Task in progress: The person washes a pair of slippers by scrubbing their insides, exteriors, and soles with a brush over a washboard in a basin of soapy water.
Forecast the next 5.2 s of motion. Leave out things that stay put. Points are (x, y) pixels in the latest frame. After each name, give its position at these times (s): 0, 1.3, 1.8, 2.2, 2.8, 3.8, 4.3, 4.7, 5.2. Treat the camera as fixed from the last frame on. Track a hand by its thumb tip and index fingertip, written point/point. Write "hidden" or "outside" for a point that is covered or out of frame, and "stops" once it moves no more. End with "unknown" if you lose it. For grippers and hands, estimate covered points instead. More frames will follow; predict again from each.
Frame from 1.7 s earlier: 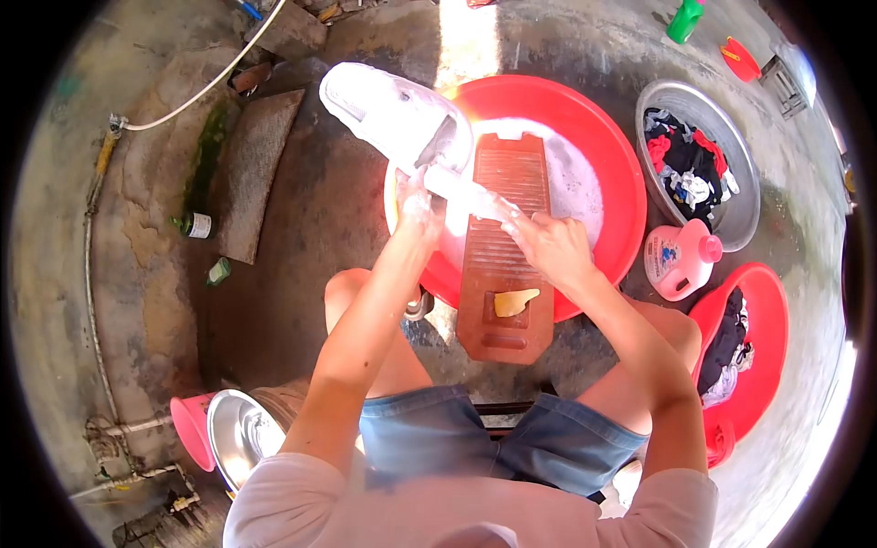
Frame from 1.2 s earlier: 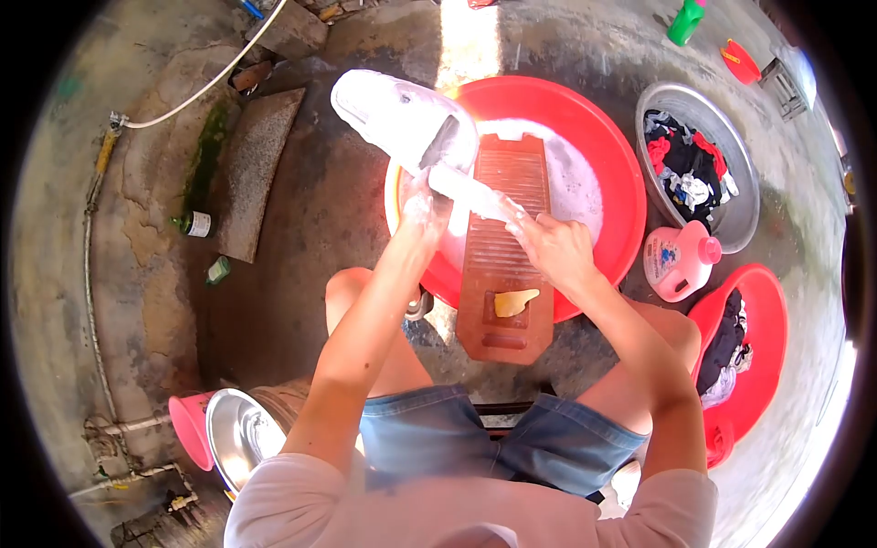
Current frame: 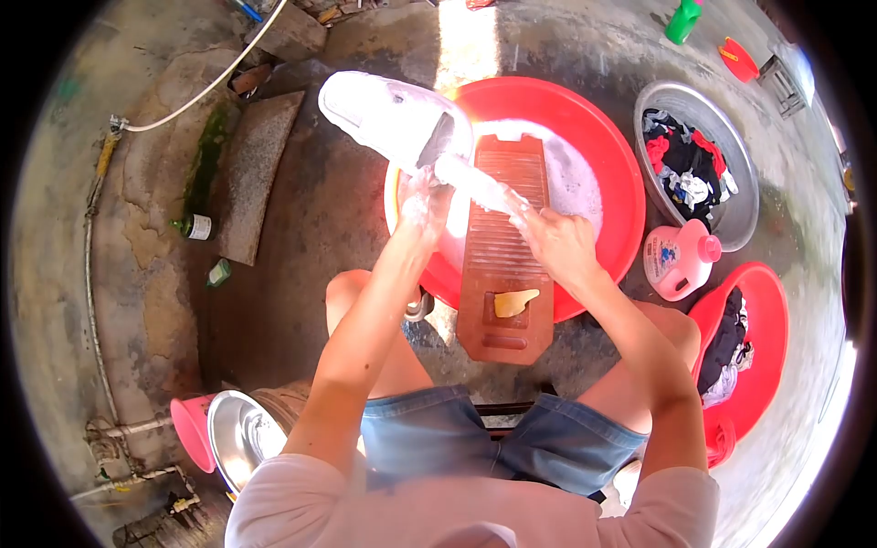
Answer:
white slide slipper: (396, 121) (496, 206) (496, 223) (478, 186) (463, 165) (498, 158) (497, 145) (498, 154) (495, 155)
white scrub brush: (481, 188) (497, 141) (508, 133) (475, 165) (515, 123) (480, 136) (470, 154) (511, 119) (511, 120)
left hand: (441, 164)/(434, 142) (472, 162)/(469, 152) (475, 174)/(473, 158) (469, 170)/(464, 149) (464, 176)/(469, 147) (473, 169)/(461, 144) (465, 168)/(456, 146) stops
right hand: (523, 210)/(513, 176) (536, 186)/(524, 147) (545, 180)/(528, 149) (531, 197)/(520, 160) (539, 184)/(529, 148) (529, 193)/(514, 154) (532, 187)/(520, 149) (540, 183)/(530, 142) (543, 182)/(532, 145)

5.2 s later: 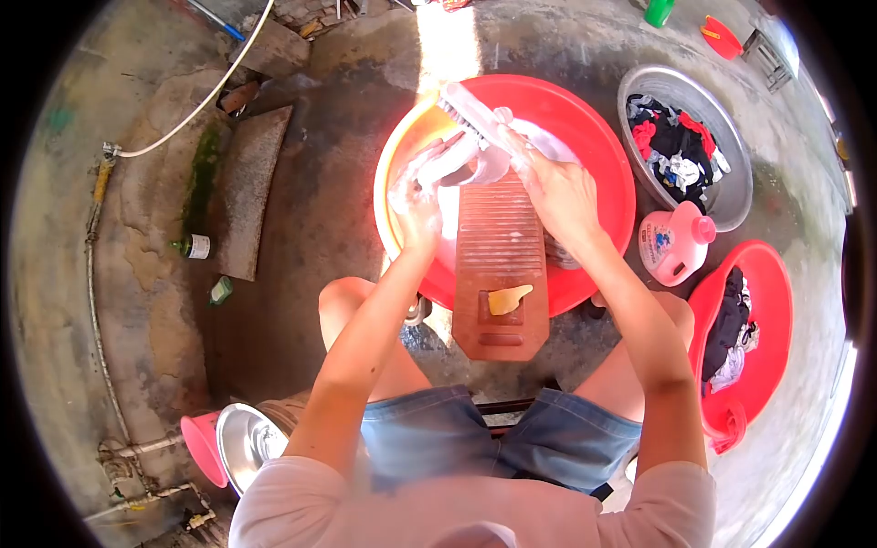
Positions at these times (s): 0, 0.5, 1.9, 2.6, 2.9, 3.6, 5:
white slide slipper: (469, 153) (471, 155) (394, 123) (399, 110) (419, 108) (401, 110) (448, 107)
white scrub brush: (478, 118) (506, 109) (469, 167) (471, 162) (455, 181) (456, 178) (517, 133)
left hand: (438, 170)/(434, 150) (440, 173)/(431, 151) (369, 158)/(411, 126) (389, 154)/(419, 133) (409, 159)/(422, 152) (412, 162)/(420, 155) (461, 172)/(460, 155)
right hand: (516, 175)/(502, 140) (527, 155)/(520, 121) (510, 200)/(495, 172) (510, 198)/(500, 167) (498, 213)/(482, 182) (499, 203)/(485, 171) (501, 176)/(498, 173)

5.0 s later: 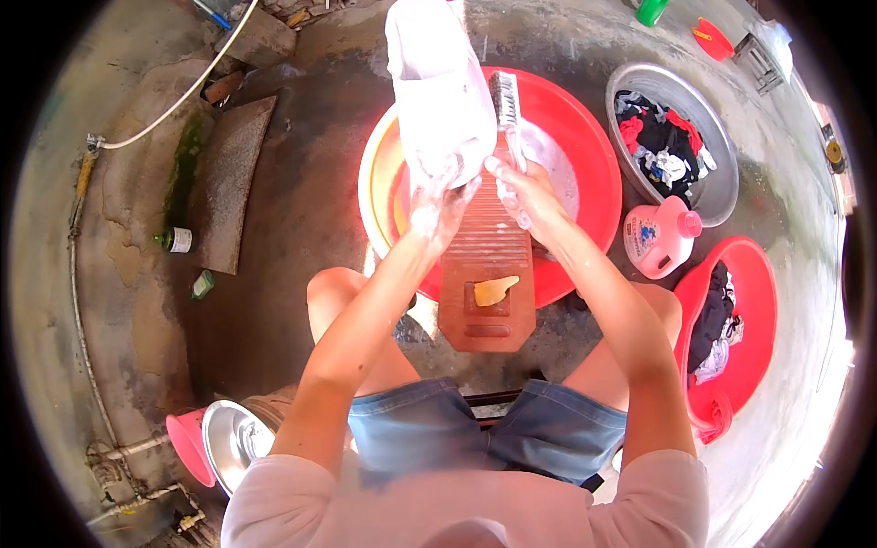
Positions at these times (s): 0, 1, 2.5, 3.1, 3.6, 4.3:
white slide slipper: (441, 96) (382, 142) (380, 147) (385, 146) (381, 145) (366, 143)
white scrub brush: (510, 123) (478, 156) (471, 179) (481, 140) (474, 146) (464, 183)
left hand: (453, 161)/(451, 144) (348, 145)/(353, 142) (344, 145)/(349, 141) (354, 155)/(359, 155) (357, 156)/(361, 150) (329, 155)/(339, 141)
right hand: (493, 165)/(489, 163) (513, 201)/(497, 170) (506, 210)/(493, 178) (506, 189)/(500, 153) (499, 197)/(490, 162) (505, 208)/(494, 175)

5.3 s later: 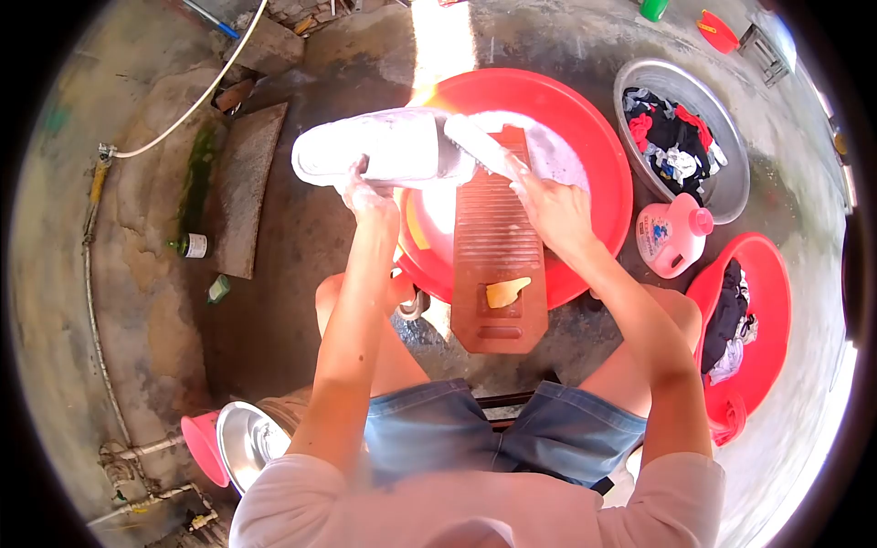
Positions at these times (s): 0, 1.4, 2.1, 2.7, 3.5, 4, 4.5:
white slide slipper: (384, 148) (420, 160) (434, 173) (438, 156) (418, 182) (403, 170) (433, 156)
white scrub brush: (484, 148) (508, 116) (469, 139) (479, 134) (472, 126) (457, 167) (441, 208)
left hand: (349, 159)/(356, 151) (375, 137)/(431, 124) (414, 159)/(424, 146) (414, 145)/(434, 130) (415, 152)/(456, 146) (468, 179)/(454, 169) (399, 145)/(421, 135)
right hand: (512, 206)/(501, 176) (534, 168)/(531, 131) (518, 186)/(505, 154) (513, 188)/(500, 154) (503, 179)/(490, 144) (504, 195)/(493, 167) (492, 228)/(473, 201)

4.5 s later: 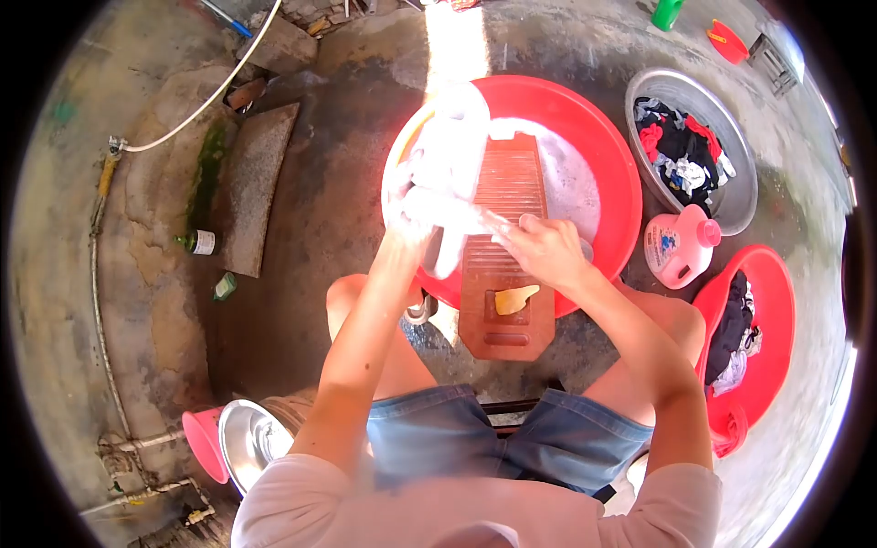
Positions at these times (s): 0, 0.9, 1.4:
white slide slipper: (448, 162) (428, 152) (498, 186)
white scrub brush: (455, 214) (449, 190) (567, 118)
left hand: (415, 150)/(436, 140) (395, 148)/(412, 133) (522, 238)/(522, 214)
right hand: (505, 235)/(488, 208) (503, 226)/(492, 195) (567, 181)/(566, 160)

